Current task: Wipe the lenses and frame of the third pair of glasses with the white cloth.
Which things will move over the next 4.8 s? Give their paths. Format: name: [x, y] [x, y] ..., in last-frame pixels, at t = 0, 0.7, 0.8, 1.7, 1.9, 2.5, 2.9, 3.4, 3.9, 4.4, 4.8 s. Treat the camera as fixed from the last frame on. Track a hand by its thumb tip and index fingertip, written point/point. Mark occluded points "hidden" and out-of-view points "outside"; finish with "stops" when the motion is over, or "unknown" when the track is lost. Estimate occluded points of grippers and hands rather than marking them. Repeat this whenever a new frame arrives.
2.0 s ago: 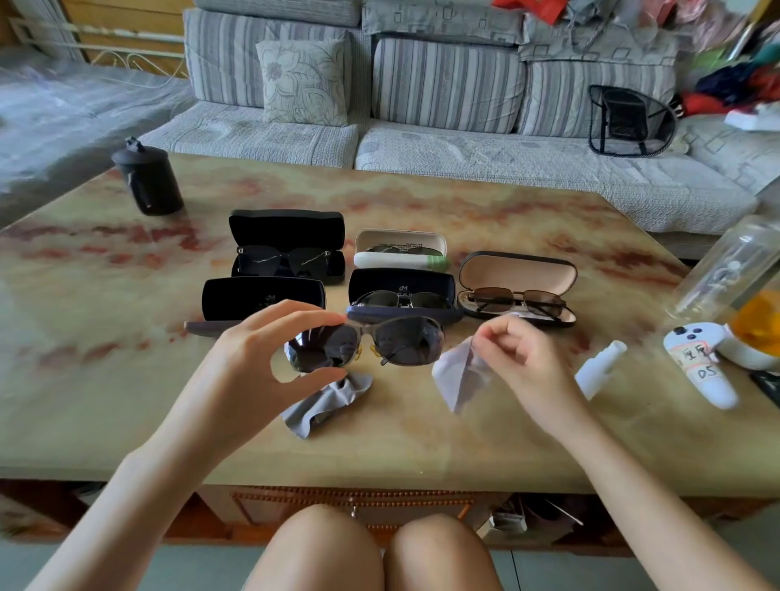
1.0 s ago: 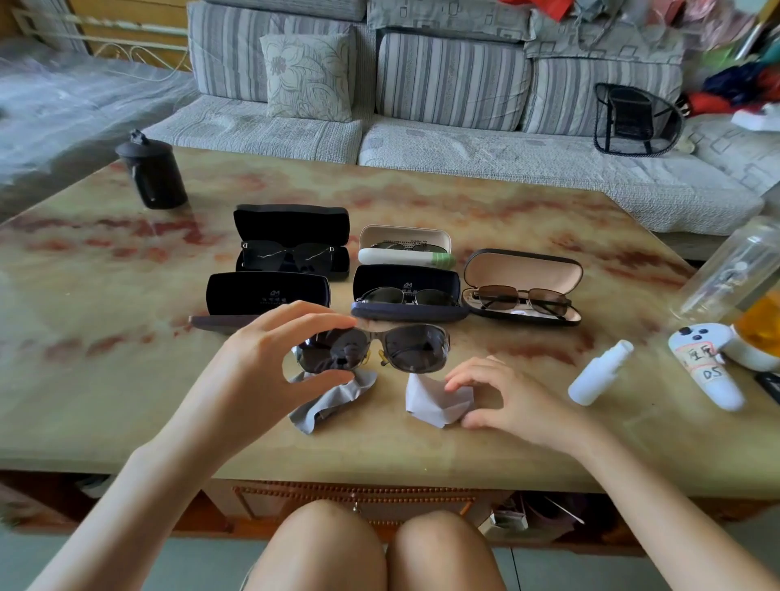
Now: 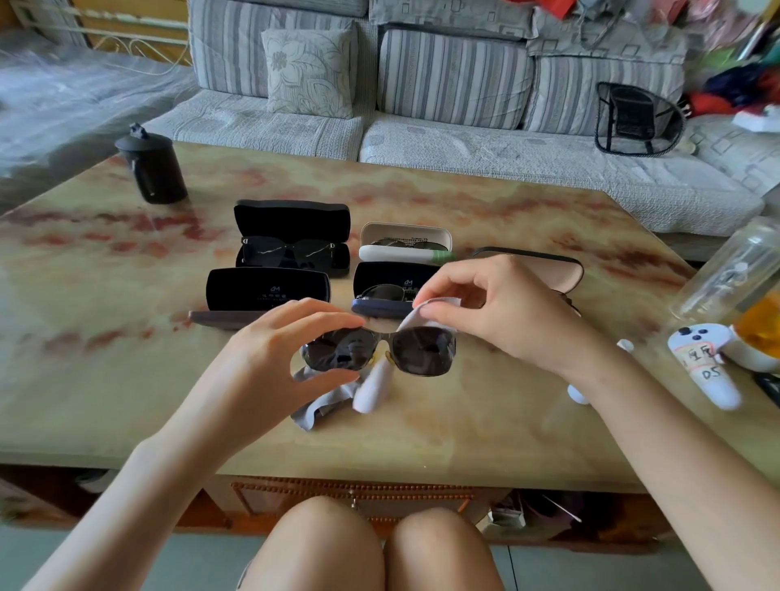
dark metal-framed sunglasses: [380, 349] [368, 346] [371, 347] [378, 351] [388, 343] [391, 314] [397, 308] [395, 311] [396, 318] [395, 331] [407, 332]
white cleaning cloth: [395, 351] [408, 366] [414, 365] [415, 380] [428, 366] [432, 337] [437, 330] [431, 344] [433, 346] [432, 361] [444, 360]
left hand: [356, 380]/[361, 323] [356, 377]/[363, 320] [357, 378]/[364, 322] [368, 374]/[376, 327] [371, 366]/[379, 313] [389, 337]/[396, 287] [381, 327]/[391, 279] [389, 337]/[395, 283] [381, 338]/[386, 288] [383, 351]/[391, 301] [383, 353]/[388, 303]
right hand: [418, 308]/[416, 312] [392, 365]/[415, 371] [398, 332]/[411, 332] [390, 368]/[416, 369] [411, 341]/[409, 357] [415, 321]/[440, 329] [431, 303]/[416, 310] [415, 341]/[429, 335] [419, 335]/[421, 335] [399, 338]/[420, 356] [431, 369]/[446, 361]

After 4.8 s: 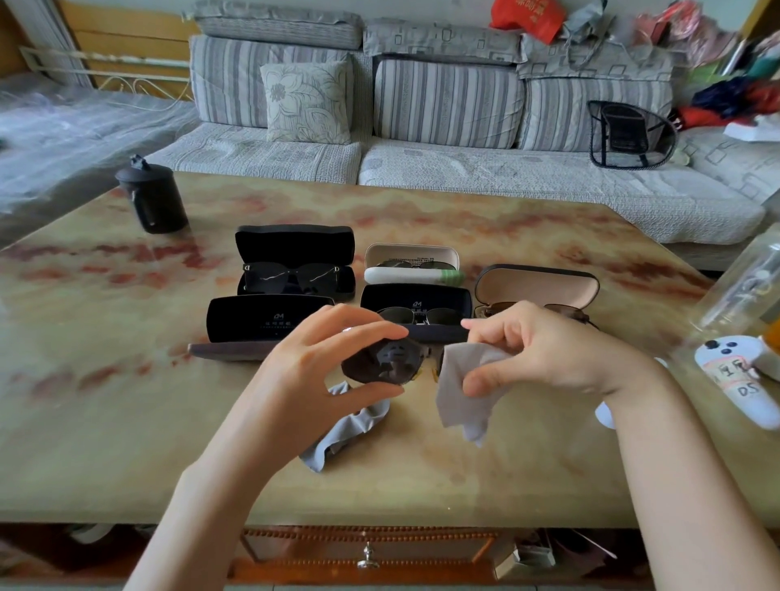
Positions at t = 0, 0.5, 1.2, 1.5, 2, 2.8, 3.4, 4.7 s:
dark metal-framed sunglasses: [424, 359] [413, 358] [405, 367] [413, 361] [410, 368] [413, 361] [409, 366] [416, 364]
white cleaning cloth: [468, 390] [483, 387] [447, 381] [458, 379] [453, 374] [482, 392] [454, 379] [458, 378]
right hand: [454, 401]/[470, 391] [457, 393]/[462, 380] [426, 343]/[411, 367] [442, 359]/[443, 374] [430, 343]/[435, 365] [469, 416]/[462, 388] [430, 348]/[433, 367] [439, 339]/[442, 353]

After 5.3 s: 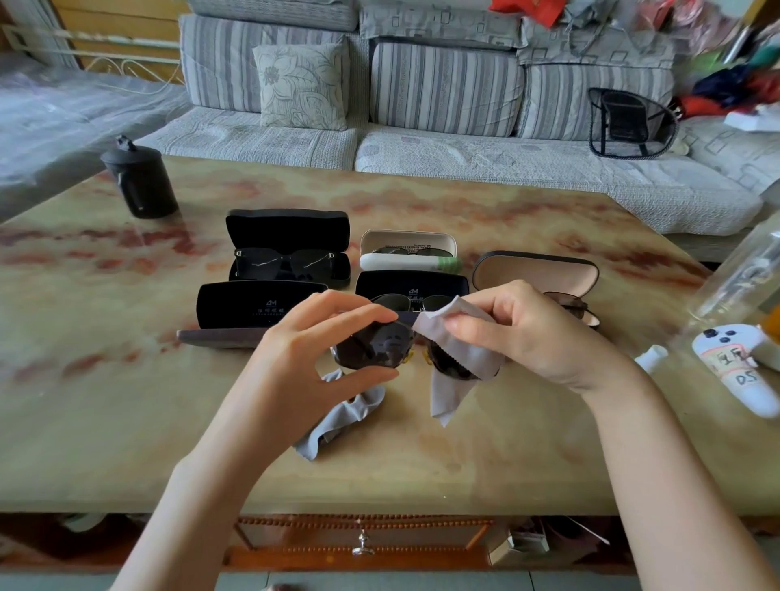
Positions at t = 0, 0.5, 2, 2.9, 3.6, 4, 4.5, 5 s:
white cleaning cloth: [458, 352] [455, 364] [461, 380] [448, 377] [484, 359] [450, 374] [469, 353] [483, 372]
left hand: [393, 370]/[394, 312] [386, 378]/[390, 318] [390, 375]/[395, 325] [395, 378]/[405, 326] [390, 373]/[393, 313] [399, 379]/[407, 328] [389, 374]/[393, 317] [386, 372]/[387, 314]
right hand: [444, 321]/[439, 340] [449, 351]/[436, 357] [455, 399]/[439, 375] [406, 373]/[416, 369] [476, 346]/[463, 355] [430, 371]/[446, 367] [458, 330]/[448, 347] [478, 403]/[473, 367]

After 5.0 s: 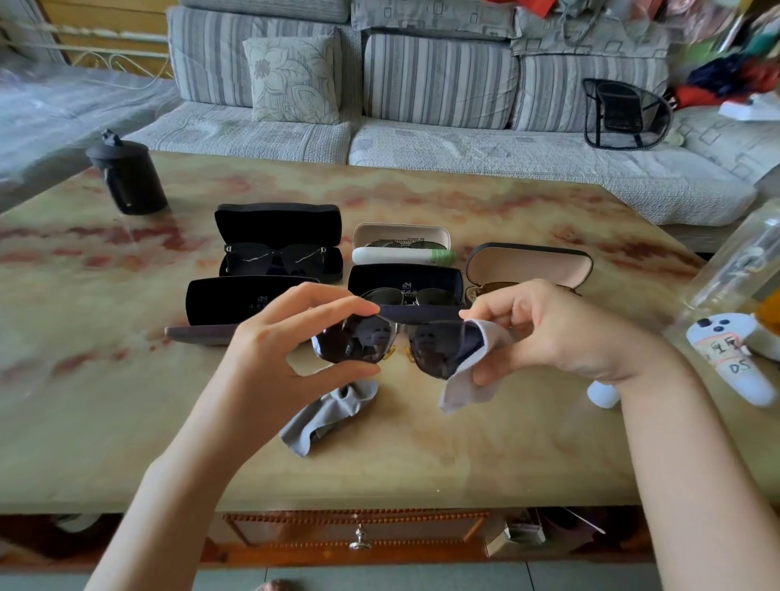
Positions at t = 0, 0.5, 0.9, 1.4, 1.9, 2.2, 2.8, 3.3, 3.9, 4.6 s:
dark metal-framed sunglasses: [400, 340] [401, 355] [413, 348] [408, 350] [409, 350] [406, 351] [410, 351] [414, 351] [401, 338] [403, 347]
white cleaning cloth: [474, 364] [438, 383] [453, 378] [447, 373] [450, 377] [450, 369] [455, 359] [453, 372] [460, 338] [466, 373]
left hand: [375, 366]/[376, 307] [384, 375]/[401, 324] [384, 375]/[390, 317] [384, 370]/[386, 317] [387, 372]/[389, 319] [387, 374]/[389, 320] [387, 374]/[392, 319] [388, 376]/[393, 322] [376, 366]/[377, 306] [377, 370]/[383, 313]
right hand: [470, 396]/[464, 359] [410, 379]/[416, 372] [440, 386]/[435, 371] [438, 374]/[436, 374] [437, 371]/[435, 376] [428, 354]/[433, 372] [432, 333]/[445, 364] [430, 383]/[438, 372] [450, 320]/[439, 341] [457, 405]/[450, 379]

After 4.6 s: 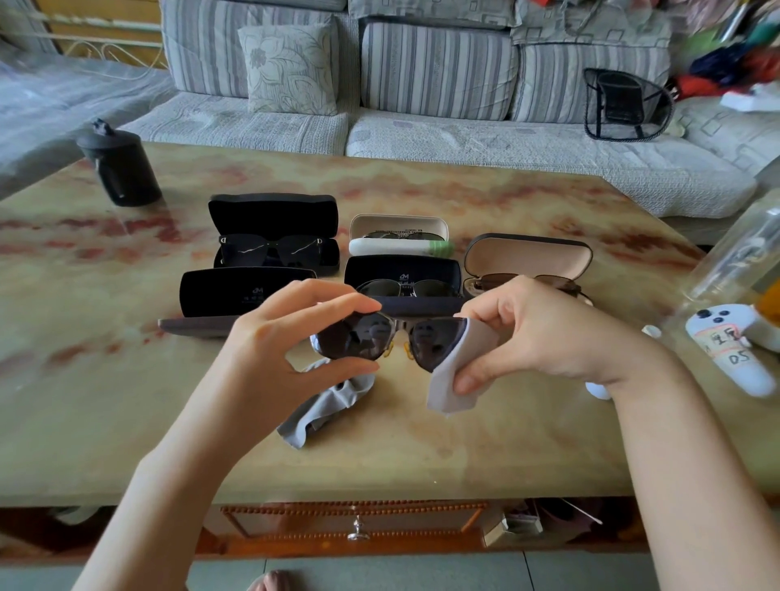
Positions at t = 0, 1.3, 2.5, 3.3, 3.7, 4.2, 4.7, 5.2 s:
dark metal-framed sunglasses: [399, 338] [410, 344] [413, 339] [422, 360] [413, 346] [413, 338] [415, 323] [422, 321]
white cleaning cloth: [463, 364] [455, 355] [458, 365] [416, 350] [401, 345] [405, 344] [393, 353] [379, 337]
left hand: [372, 361]/[378, 303] [387, 371]/[392, 310] [384, 366]/[389, 307] [403, 369]/[411, 308] [395, 363]/[398, 307] [398, 376]/[394, 305] [411, 350]/[425, 313] [394, 329]/[402, 301]
right hand: [454, 397]/[447, 370] [423, 329]/[460, 358] [441, 366]/[432, 350] [381, 351]/[382, 285] [406, 352]/[419, 351] [411, 343]/[428, 344] [404, 348]/[415, 342] [417, 349]/[410, 313]

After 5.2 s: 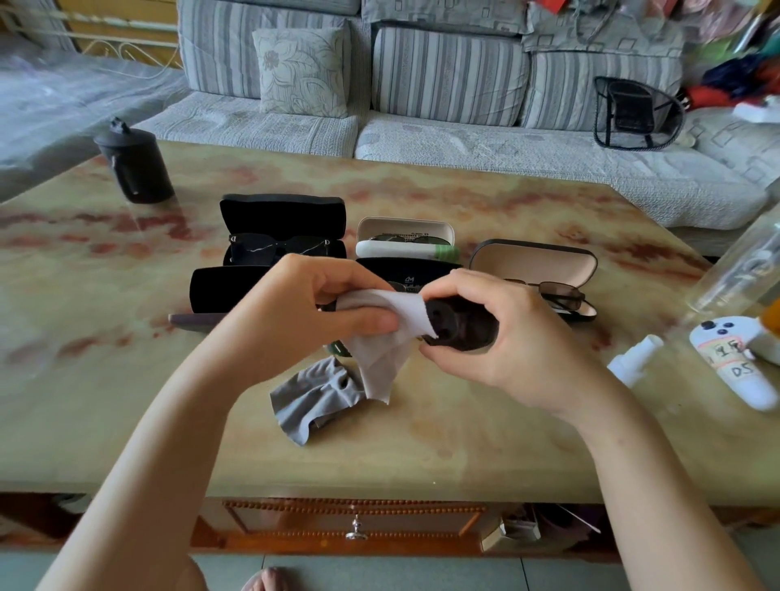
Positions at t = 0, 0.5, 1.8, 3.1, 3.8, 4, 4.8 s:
dark metal-framed sunglasses: [427, 323] [412, 325] [410, 321] [423, 317] [441, 330] [447, 328] [426, 318]
white cleaning cloth: [384, 338] [358, 344] [367, 328] [345, 329] [387, 345] [394, 343] [350, 316]
left hand: [399, 330]/[407, 303] [379, 366]/[380, 333] [375, 302]/[397, 309] [353, 342]/[373, 296] [410, 345]/[406, 334] [419, 343]/[415, 331] [373, 295]/[376, 283]
right hand: [421, 351]/[415, 315] [418, 353]/[412, 313] [416, 346]/[409, 303] [431, 348]/[426, 305] [423, 360]/[414, 318] [431, 356]/[421, 317] [435, 348]/[431, 310]

